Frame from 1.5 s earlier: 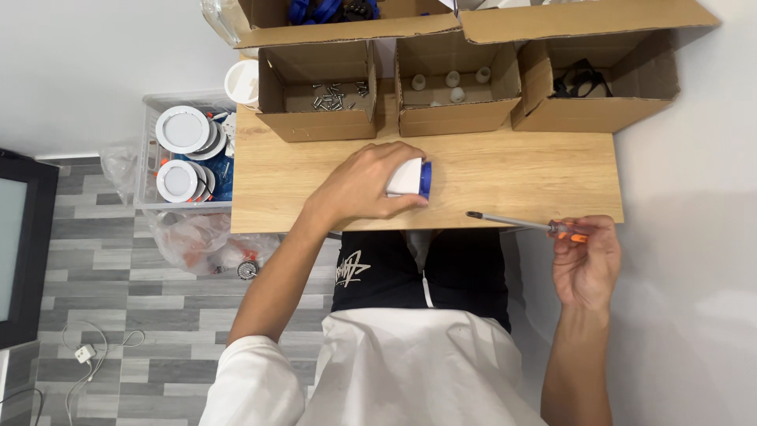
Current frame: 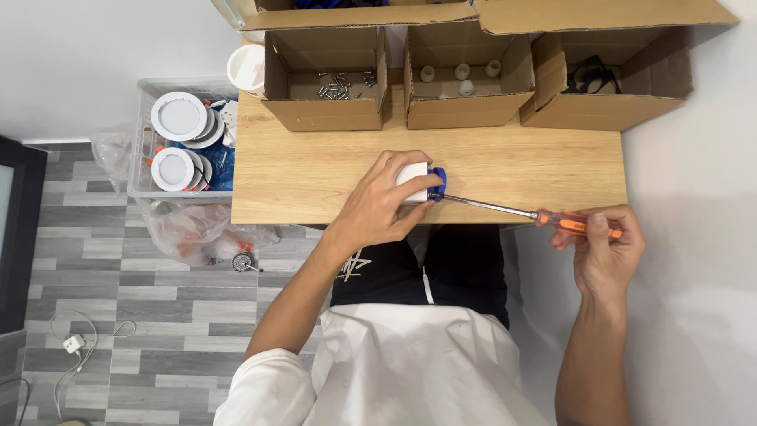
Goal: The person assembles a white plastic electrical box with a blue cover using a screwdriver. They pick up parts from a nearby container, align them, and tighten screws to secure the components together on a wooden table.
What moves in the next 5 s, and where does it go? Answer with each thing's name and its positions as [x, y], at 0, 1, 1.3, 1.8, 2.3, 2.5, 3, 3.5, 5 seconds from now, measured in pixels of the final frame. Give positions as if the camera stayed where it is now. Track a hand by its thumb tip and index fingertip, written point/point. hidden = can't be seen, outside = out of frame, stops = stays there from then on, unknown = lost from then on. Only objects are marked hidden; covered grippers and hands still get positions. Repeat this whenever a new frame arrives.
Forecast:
right hand: [598, 216]/[592, 231] [568, 227]/[565, 220] [564, 236]/[571, 220] [574, 221]/[563, 221] [562, 240]/[574, 229] [573, 219]/[554, 226] [561, 238]/[568, 239] [568, 230]/[564, 220] [567, 233]/[566, 220]

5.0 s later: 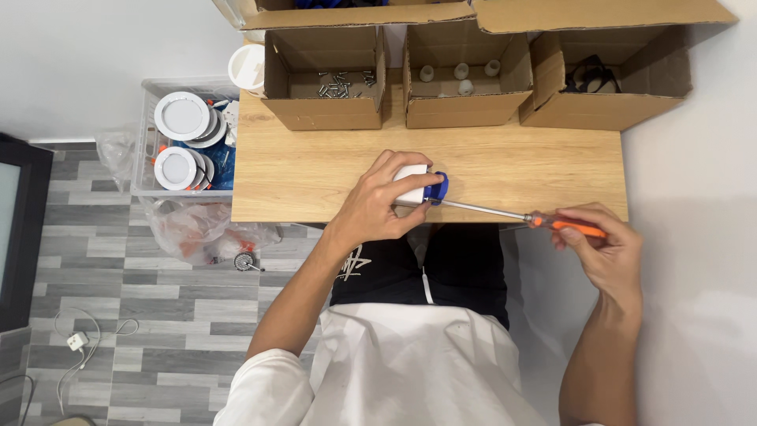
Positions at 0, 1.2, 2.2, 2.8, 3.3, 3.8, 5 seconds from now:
orange-handled screwdriver: [524, 218] [524, 218] [526, 216] [523, 220] [527, 224] [518, 215] [507, 214]
small silver screw: [432, 200] [432, 201] [431, 200] [431, 201] [434, 201] hidden [365, 68]
left hand: [429, 206]/[443, 186] [426, 205]/[442, 187] [428, 206]/[442, 187] [426, 206]/[442, 186] [430, 207]/[439, 187] [426, 204]/[425, 167] [361, 79]/[369, 72]
right hand: [565, 232]/[564, 219] [569, 235]/[565, 211] [571, 230]/[573, 222] [568, 232]/[561, 226] [564, 252]/[577, 241] [553, 247]/[567, 233] [540, 246]/[547, 229]

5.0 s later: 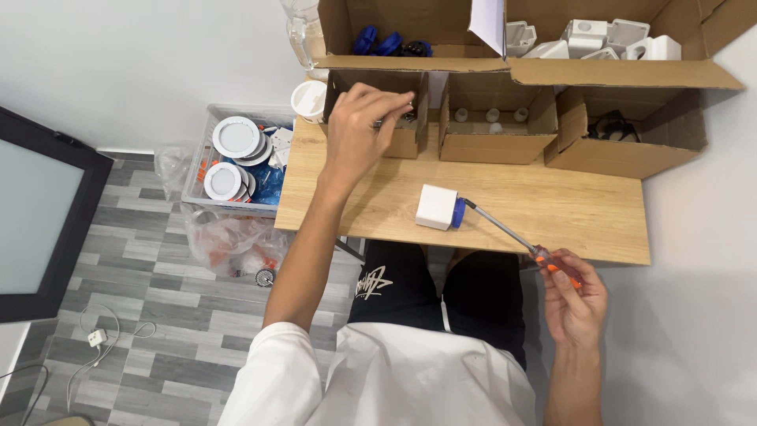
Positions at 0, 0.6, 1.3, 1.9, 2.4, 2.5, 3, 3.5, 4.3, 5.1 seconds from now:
orange-handled screwdriver: [528, 246] [542, 237] [554, 235] [552, 229] [556, 220] [555, 219] [553, 222] [552, 221] stops
white plastic electrical box: [435, 207] [435, 207] [438, 195] [437, 184] [446, 178] stops
blue socket cover with black core: [458, 213] [458, 213] [457, 191] [455, 183] [465, 177] stops
left hand: [408, 113]/[415, 108] [456, 213]/[453, 182] [457, 222]/[456, 192] [458, 208]/[459, 191] [464, 202]/[468, 185] [463, 201]/[467, 186] [464, 204]/[469, 187] [461, 201]/[466, 185] stops
right hand: [559, 280]/[566, 264] [576, 277]/[584, 261] [622, 255]/[611, 251] [619, 237]/[606, 242] [619, 224]/[607, 233] [617, 225]/[609, 234] [614, 224]/[608, 238] [606, 231]/[605, 230] [597, 233]/[592, 229] [587, 241]/[586, 216]

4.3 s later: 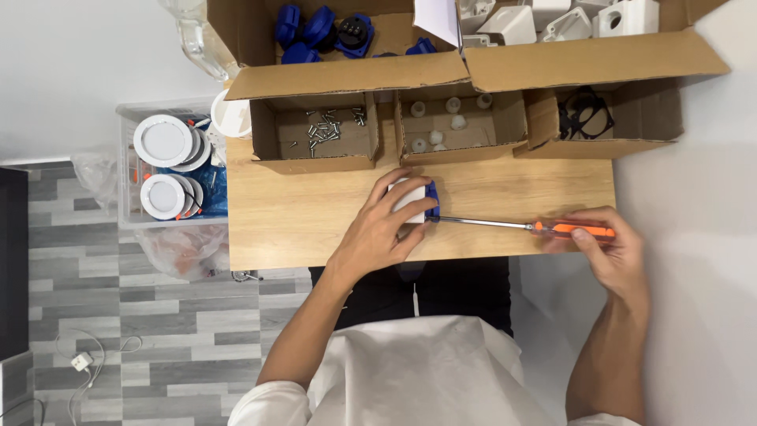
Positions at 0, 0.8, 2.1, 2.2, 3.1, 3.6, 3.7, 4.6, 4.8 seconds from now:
right hand: [576, 236]/[571, 229] [568, 249]/[565, 219] [558, 238]/[572, 218] [568, 228]/[563, 207] [574, 212]/[574, 217] [576, 234]/[570, 202] [581, 212]/[563, 220] [569, 230]/[576, 220] [560, 238]/[579, 218]

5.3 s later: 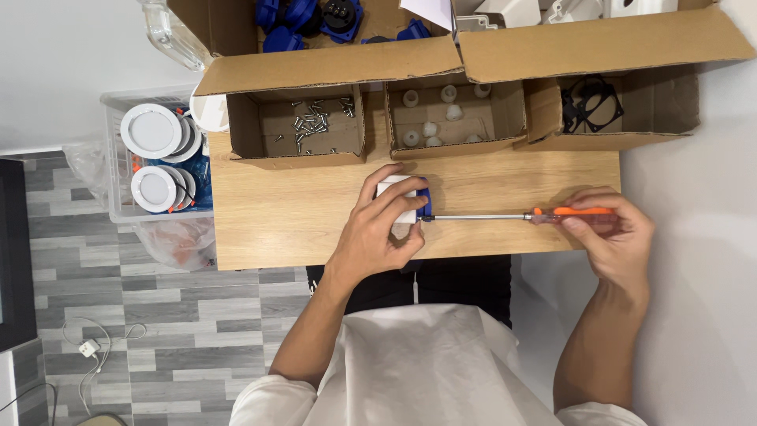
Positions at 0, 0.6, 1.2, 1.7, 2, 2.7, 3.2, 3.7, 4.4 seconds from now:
orange-handled screwdriver: [526, 217] [526, 217] [525, 217] [528, 217] [530, 220] [533, 226] [530, 227] [551, 201] [507, 186]
small silver screw: [422, 218] [423, 217] [422, 217] [422, 217] [423, 216] [425, 220] [430, 229] [324, 127] hidden
left hand: [416, 228]/[426, 211] [416, 228]/[427, 213] [417, 227]/[425, 214] [418, 224]/[425, 214] [420, 222]/[425, 214] [434, 237]/[427, 212] [423, 232]/[432, 237] [331, 136]/[319, 131] [418, 219]/[407, 197]
right hand: [567, 222]/[579, 214] [573, 217]/[572, 216] [570, 218]/[568, 210] [570, 238]/[579, 205] [578, 229]/[579, 219] [585, 244]/[592, 232] [581, 243]/[588, 231] [594, 223]/[610, 216] [540, 209]/[546, 201]

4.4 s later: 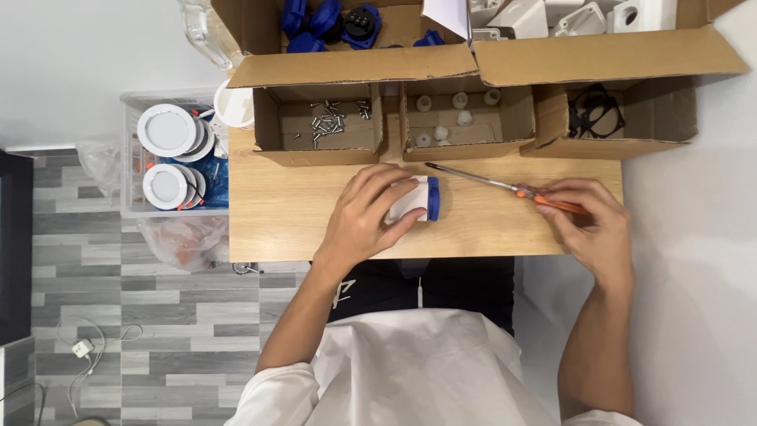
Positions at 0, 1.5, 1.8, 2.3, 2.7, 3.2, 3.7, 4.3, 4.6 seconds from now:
white plastic electrical box: [408, 199] [367, 190] [357, 187] stops
blue socket cover with black core: [433, 199] [448, 219] [455, 214] [450, 221] [442, 216] [443, 218] [430, 209] [424, 206] [423, 206]
black square rubber gasket: hidden [447, 220] [453, 219] [451, 227] [444, 222] [446, 222] [452, 246] [528, 191] [614, 130]
left hand: [426, 215]/[417, 192] [377, 212]/[371, 183] [406, 257]/[407, 234] [420, 214]/[454, 199] [422, 205]/[453, 198] [425, 209]/[455, 202] [407, 202]/[438, 196] [401, 195]/[435, 193] [401, 194]/[437, 199]
right hand: [542, 211]/[548, 204] [444, 250]/[452, 199] [449, 245]/[460, 189] [444, 254]/[453, 213] [450, 238]/[449, 214] [457, 223]/[452, 223] [468, 243]/[464, 242] [561, 195]/[578, 175] [647, 148]/[658, 130]

